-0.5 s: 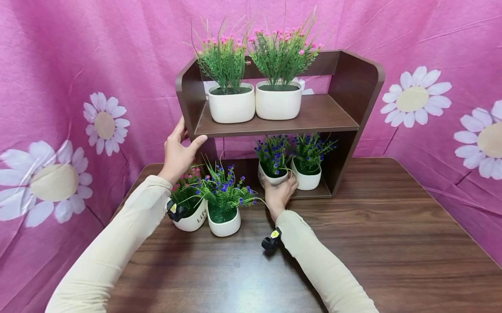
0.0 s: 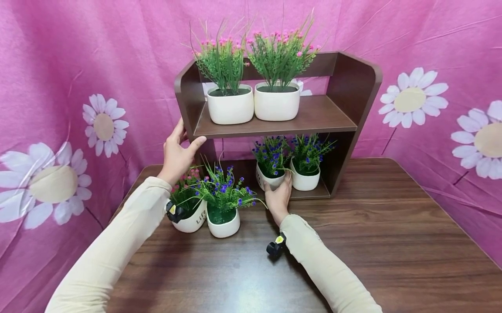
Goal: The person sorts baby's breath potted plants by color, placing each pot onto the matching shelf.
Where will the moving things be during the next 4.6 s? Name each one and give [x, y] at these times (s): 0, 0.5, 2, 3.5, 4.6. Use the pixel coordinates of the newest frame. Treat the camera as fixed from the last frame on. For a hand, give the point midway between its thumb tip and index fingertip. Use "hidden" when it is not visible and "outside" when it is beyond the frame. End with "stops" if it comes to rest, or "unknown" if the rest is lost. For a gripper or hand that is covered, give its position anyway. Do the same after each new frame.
left hand: [199, 123] [199, 123] [198, 123] [199, 123] [143, 172]
right hand: [281, 175] [281, 175] [296, 187] [357, 113] [357, 115]

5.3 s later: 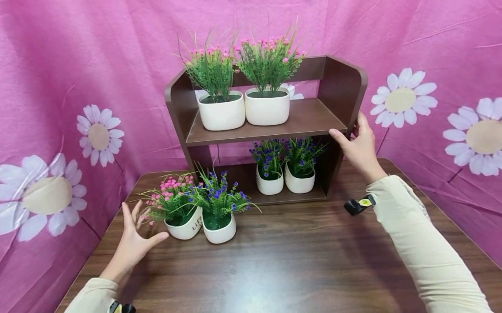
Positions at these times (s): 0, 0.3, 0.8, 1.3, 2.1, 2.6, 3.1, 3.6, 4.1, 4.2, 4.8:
pink-flowered plant in white Life pot: [180, 211] [180, 211] [180, 211] [179, 212] [169, 215] [152, 204] [149, 185] [181, 161] [239, 121] [252, 117] [303, 104]
left hand: [145, 219] [140, 225] [164, 230] [180, 226] [170, 228] [155, 220] [153, 204] [185, 179] [237, 138] [249, 133] [293, 115]

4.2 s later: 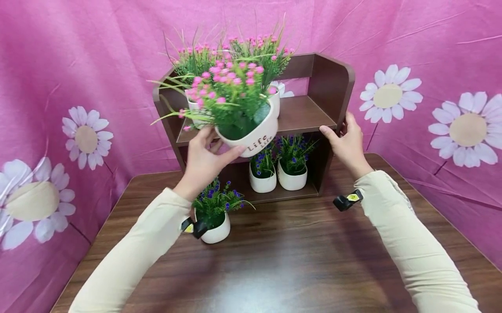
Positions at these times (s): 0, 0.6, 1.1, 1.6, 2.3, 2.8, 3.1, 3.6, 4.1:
pink-flowered plant in white Life pot: [241, 115] [292, 102] [306, 97] [306, 93] [306, 89] [307, 88] stops
left hand: [239, 132] [283, 112] [298, 104] [300, 102] [316, 127] [314, 130] [317, 128] stops

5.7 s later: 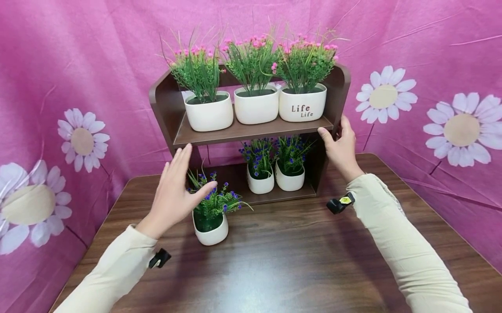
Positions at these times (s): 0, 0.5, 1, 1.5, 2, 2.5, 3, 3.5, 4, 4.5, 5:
purple-flowered plant in white pot: [210, 215] [210, 215] [210, 215] [210, 214] [207, 215] [202, 216] [210, 218] [221, 206] [228, 187] [225, 174] [223, 173]
left hand: [207, 164] [176, 193] [190, 220] [208, 224] [205, 224] [200, 226] [209, 228] [220, 217] [228, 196] [226, 181] [226, 181]

